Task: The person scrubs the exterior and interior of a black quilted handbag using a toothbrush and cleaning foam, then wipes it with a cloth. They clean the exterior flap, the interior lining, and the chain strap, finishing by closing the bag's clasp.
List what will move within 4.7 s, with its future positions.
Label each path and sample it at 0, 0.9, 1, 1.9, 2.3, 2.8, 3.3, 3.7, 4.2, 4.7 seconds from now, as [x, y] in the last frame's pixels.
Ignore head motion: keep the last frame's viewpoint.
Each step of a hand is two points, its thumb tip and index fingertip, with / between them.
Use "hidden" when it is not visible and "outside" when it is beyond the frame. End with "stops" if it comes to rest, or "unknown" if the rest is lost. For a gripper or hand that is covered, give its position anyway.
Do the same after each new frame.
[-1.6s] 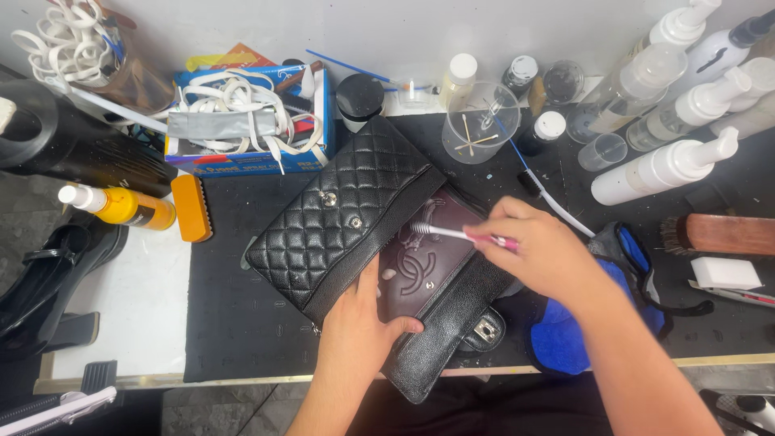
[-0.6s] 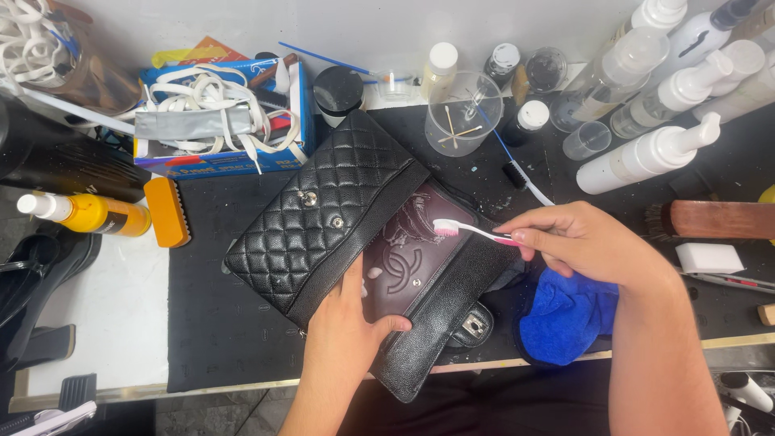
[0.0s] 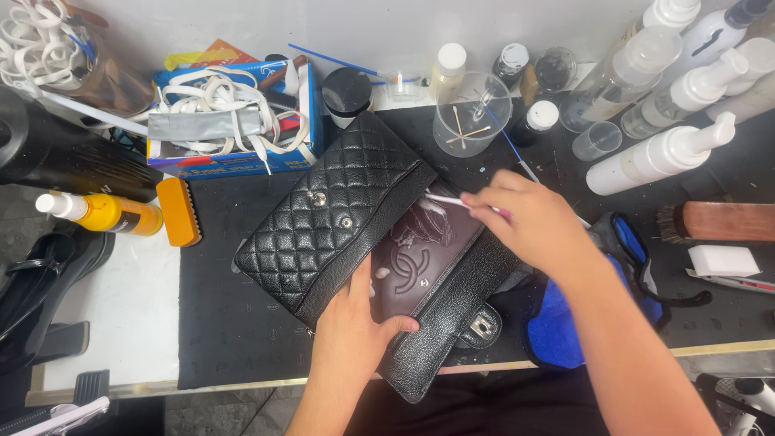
pink and white toothbrush: [475, 206] [565, 205] [566, 206] [547, 205] stops
white foam pump bottle: [656, 157] [656, 157] [656, 157] [479, 282] [452, 281] [399, 349] [430, 341] [431, 314] [407, 343] [636, 164]
left hand: [418, 330]/[365, 243] [420, 325]/[365, 246] [418, 322]/[368, 247] [415, 319]/[354, 266] [375, 338]/[333, 322] [375, 347]/[348, 363] [368, 351]/[344, 355] [372, 355]/[365, 346] [375, 355]/[370, 345] [374, 344]/[344, 314]
right hand: [471, 217]/[468, 207] [580, 225]/[573, 203] [579, 225]/[572, 203] [474, 301]/[438, 230] [443, 302]/[413, 238] [399, 363]/[359, 305] [417, 357]/[392, 296] [411, 322]/[396, 255] [402, 358]/[366, 290] [606, 167]/[705, 113]

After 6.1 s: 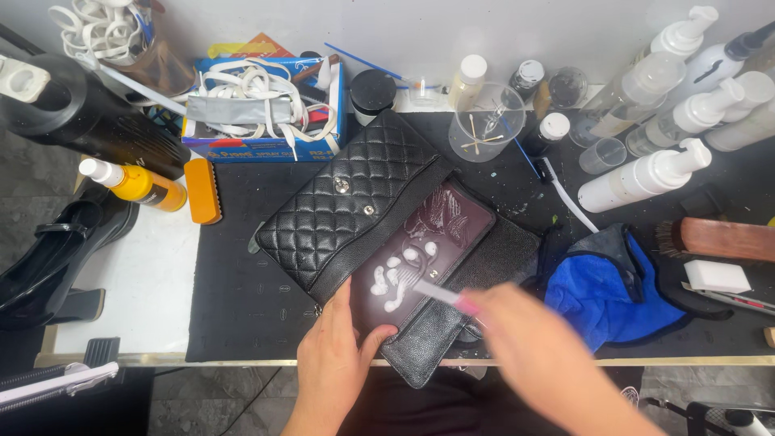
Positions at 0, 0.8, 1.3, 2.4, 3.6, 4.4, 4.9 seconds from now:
pink and white toothbrush: [455, 300] [466, 293] [441, 325] [509, 238] [405, 326] [408, 336] [419, 272]
left hand: [395, 332]/[345, 274] [397, 333]/[348, 278] [392, 344]/[346, 275] stops
right hand: [486, 322]/[469, 301] [484, 324]/[475, 302] [457, 363]/[447, 331] [518, 257]/[515, 244] [422, 347]/[413, 326] [431, 354]/[420, 333] [423, 290]/[423, 281]

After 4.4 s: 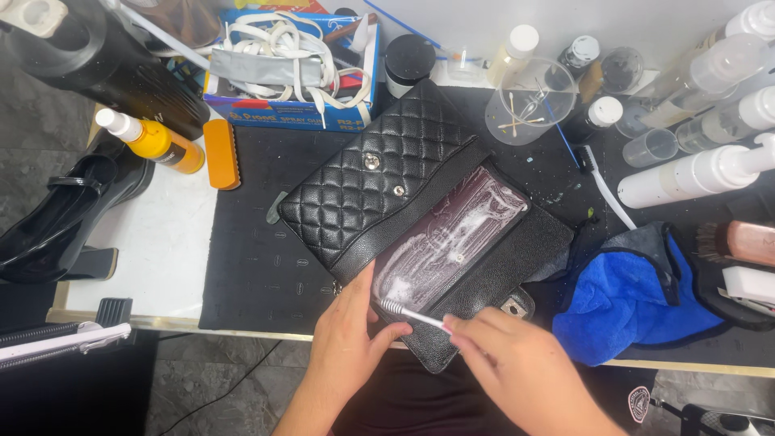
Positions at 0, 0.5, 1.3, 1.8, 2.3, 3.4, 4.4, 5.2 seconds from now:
pink and white toothbrush: [436, 322] [453, 258] [498, 218] [446, 241] [394, 291] [406, 280] [522, 247] [462, 255]
right hand: [458, 343]/[447, 320] [454, 276]/[455, 266] [505, 232]/[504, 221] [454, 258]/[456, 249] [416, 319]/[402, 289] [427, 297]/[415, 282] [541, 260]/[534, 241] [468, 265]/[462, 245]

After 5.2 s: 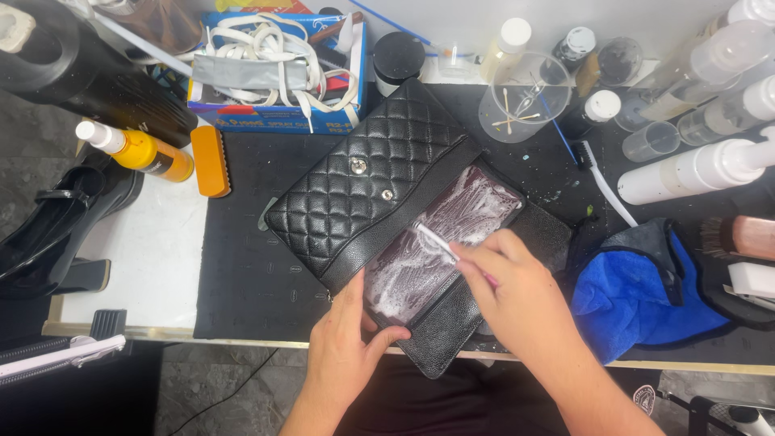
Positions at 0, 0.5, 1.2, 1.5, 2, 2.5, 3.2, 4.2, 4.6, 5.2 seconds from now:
pink and white toothbrush: [457, 256] [455, 247] [503, 254] [540, 257] [541, 244] [617, 224] [597, 205] stops
blue and grey microfiber cloth: [642, 293] [642, 293] [642, 293] [642, 293] [642, 293] [642, 293] [680, 343] [463, 181] [445, 215] [400, 250]
left hand: [411, 334]/[358, 264] [412, 335]/[360, 265] [413, 336]/[361, 268] [411, 337]/[361, 267] [414, 317]/[378, 261] [426, 322]/[371, 251] [418, 323]/[356, 252] [421, 326]/[360, 257] [418, 328]/[357, 257] [418, 333]/[355, 261]
right hand: [460, 267]/[453, 247] [466, 265]/[459, 244] [511, 276]/[503, 252] [545, 278]/[539, 252] [552, 266]/[552, 238] [631, 257]/[639, 247] [704, 368]/[717, 363] [432, 229]/[428, 186] [411, 256]/[404, 234] [406, 297]/[394, 296]

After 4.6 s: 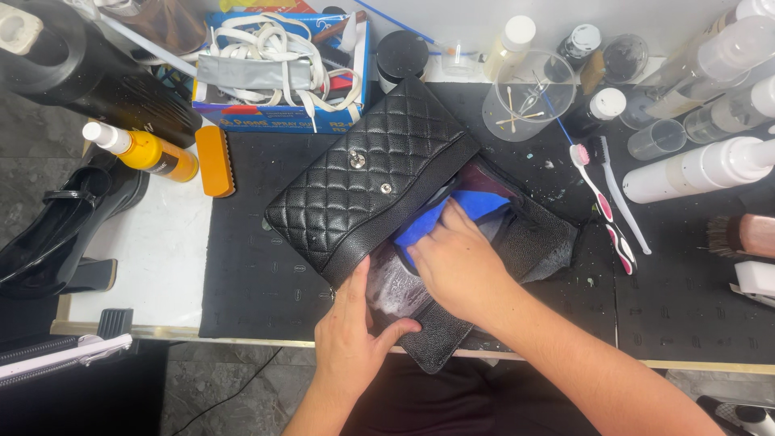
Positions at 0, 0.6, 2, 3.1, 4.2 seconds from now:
blue and grey microfiber cloth: [448, 216] [404, 250] [495, 192] [390, 265] [479, 187]
left hand: [422, 328]/[361, 256] [421, 332]/[359, 261] [374, 339]/[363, 275] [359, 270]/[320, 224] [369, 238]/[316, 215]
right hand: [415, 256]/[408, 234] [410, 297]/[398, 296] [447, 210]/[456, 190] [408, 338]/[403, 326] [437, 232]/[433, 189]

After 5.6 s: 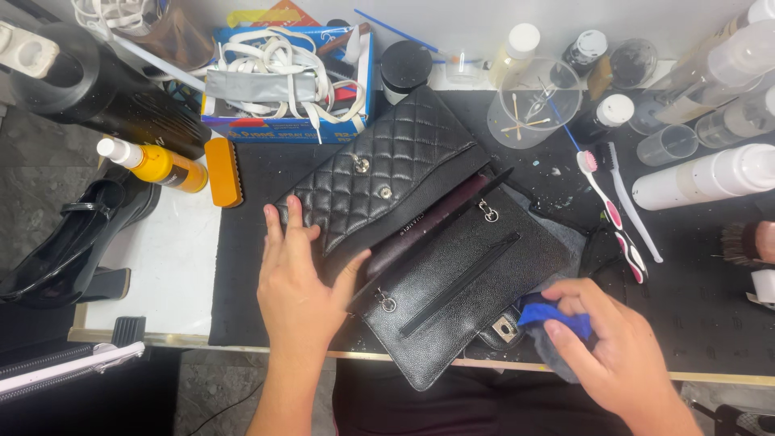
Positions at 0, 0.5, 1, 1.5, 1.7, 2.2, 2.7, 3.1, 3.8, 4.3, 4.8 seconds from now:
black quilted handbag: [418, 230] [426, 236] [466, 257] [474, 259] [445, 278] [450, 231] [444, 214] [441, 211] [447, 216] stops
blue and grey microfiber cloth: [557, 327] [511, 370] [617, 320] [639, 255] [606, 227] [546, 363] [497, 337] [503, 328] [562, 322] [360, 315] [345, 287]
left hand: [366, 252]/[292, 202] [400, 253]/[379, 160] [404, 272]/[323, 169] [419, 299]/[415, 203] [404, 224]/[379, 57] [336, 193]/[334, 172] [332, 183]/[336, 161] [331, 170]/[326, 156] [301, 181]/[329, 183] [286, 191]/[321, 187] [277, 192]/[327, 218]
right hand: [551, 323]/[553, 296] [502, 360]/[509, 311] [595, 300]/[593, 276] [595, 244]/[601, 221] [567, 238]/[579, 218] [502, 365]/[534, 256] [467, 323]/[488, 300] [470, 320]/[488, 289] [543, 365]/[596, 330] [377, 337]/[372, 311] [367, 322]/[339, 271]

